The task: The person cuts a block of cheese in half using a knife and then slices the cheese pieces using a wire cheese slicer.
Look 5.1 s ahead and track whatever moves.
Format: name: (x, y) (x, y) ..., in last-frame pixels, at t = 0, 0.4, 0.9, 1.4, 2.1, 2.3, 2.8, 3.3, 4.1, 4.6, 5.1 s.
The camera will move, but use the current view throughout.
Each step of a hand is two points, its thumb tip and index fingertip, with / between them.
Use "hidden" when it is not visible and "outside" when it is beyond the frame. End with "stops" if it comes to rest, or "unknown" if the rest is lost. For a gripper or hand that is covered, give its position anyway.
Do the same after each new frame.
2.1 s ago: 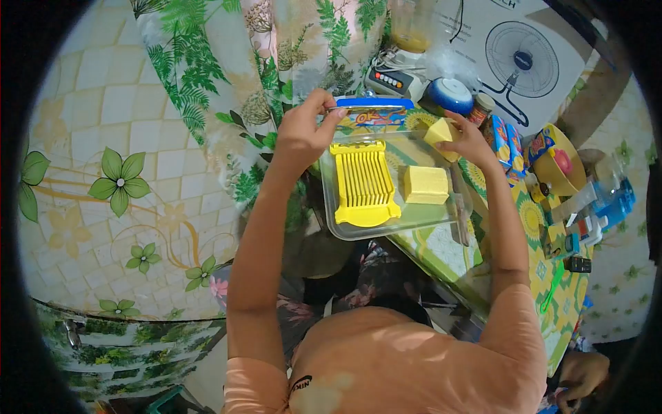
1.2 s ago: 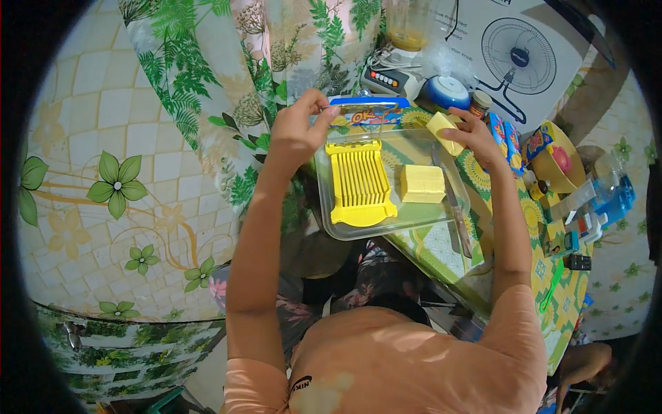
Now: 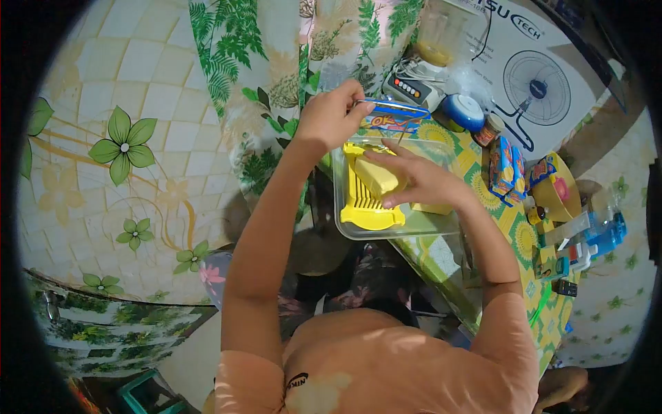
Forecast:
yellow wire cheese slicer: (370, 186) (371, 186) (375, 186) (376, 186) (381, 185) (382, 184) (385, 184) (388, 184) (390, 184) (389, 180) (390, 177)
left hand: (369, 108)/(354, 103) (369, 114)/(354, 110) (373, 119)/(357, 113) (374, 126)/(358, 120) (373, 133)/(357, 124) (372, 134)/(359, 126) (373, 133)/(358, 127) (368, 150)/(363, 141) (367, 163)/(363, 152) (368, 172)/(365, 155) (368, 178)/(361, 163)
right hand: (387, 210)/(368, 154) (372, 190)/(375, 150) (362, 186)/(376, 157) (361, 186)/(375, 158) (376, 200)/(376, 157) (379, 199)/(376, 159) (390, 199)/(384, 162) (395, 205)/(384, 165) (395, 206)/(385, 166) (399, 216)/(390, 171) (396, 229)/(393, 185)

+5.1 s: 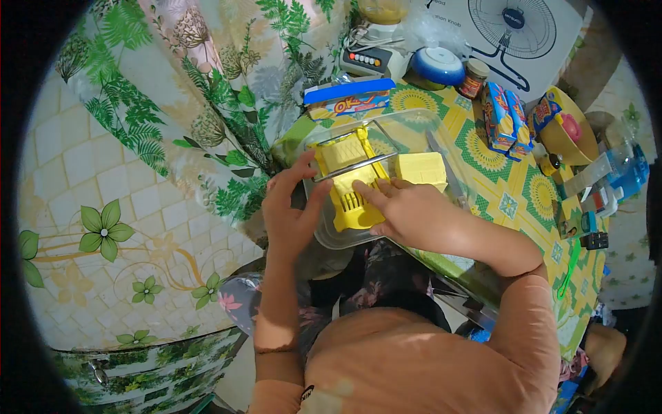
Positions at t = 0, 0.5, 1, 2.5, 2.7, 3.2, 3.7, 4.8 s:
left hand: (327, 186)/(313, 172) (330, 193)/(316, 181) (333, 200)/(319, 188) (336, 214)/(323, 202) (337, 216)/(322, 203) (337, 218)/(324, 204) (339, 222)/(330, 208) (343, 237)/(338, 229)
right hand: (377, 231)/(362, 183) (377, 230)/(363, 184) (378, 231)/(364, 184) (378, 233)/(366, 186) (380, 235)/(367, 186) (391, 242)/(386, 205) (396, 208)/(386, 200) (389, 228)/(384, 217)

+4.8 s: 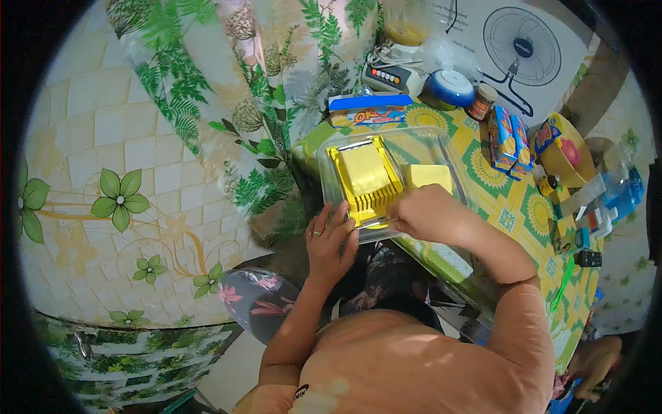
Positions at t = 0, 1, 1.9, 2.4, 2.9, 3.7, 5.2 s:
pale yellow half block of cheese: (365, 169) (365, 174) (411, 99) (384, 158) (358, 160) (366, 157) (365, 156)
left hand: (354, 234)/(351, 226) (363, 233)/(356, 225) (354, 192)/(341, 187) (336, 97)/(322, 97) (335, 98)/(322, 99) (337, 101)/(323, 101) (340, 111)/(327, 113)
right hand: (399, 227)/(395, 217) (376, 198)/(343, 168) (441, 91)/(406, 73) (403, 167)/(378, 123) (357, 182)/(352, 143) (370, 183)/(360, 134) (364, 186)/(361, 134)

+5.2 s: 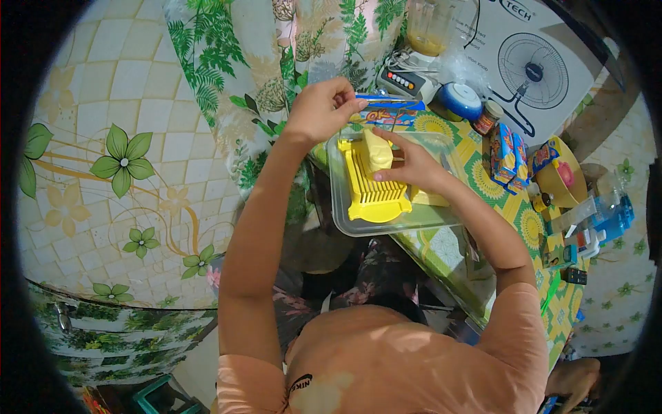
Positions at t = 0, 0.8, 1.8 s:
right hand: (375, 179)/(375, 131) (386, 176)/(382, 144) (384, 177)/(381, 146)

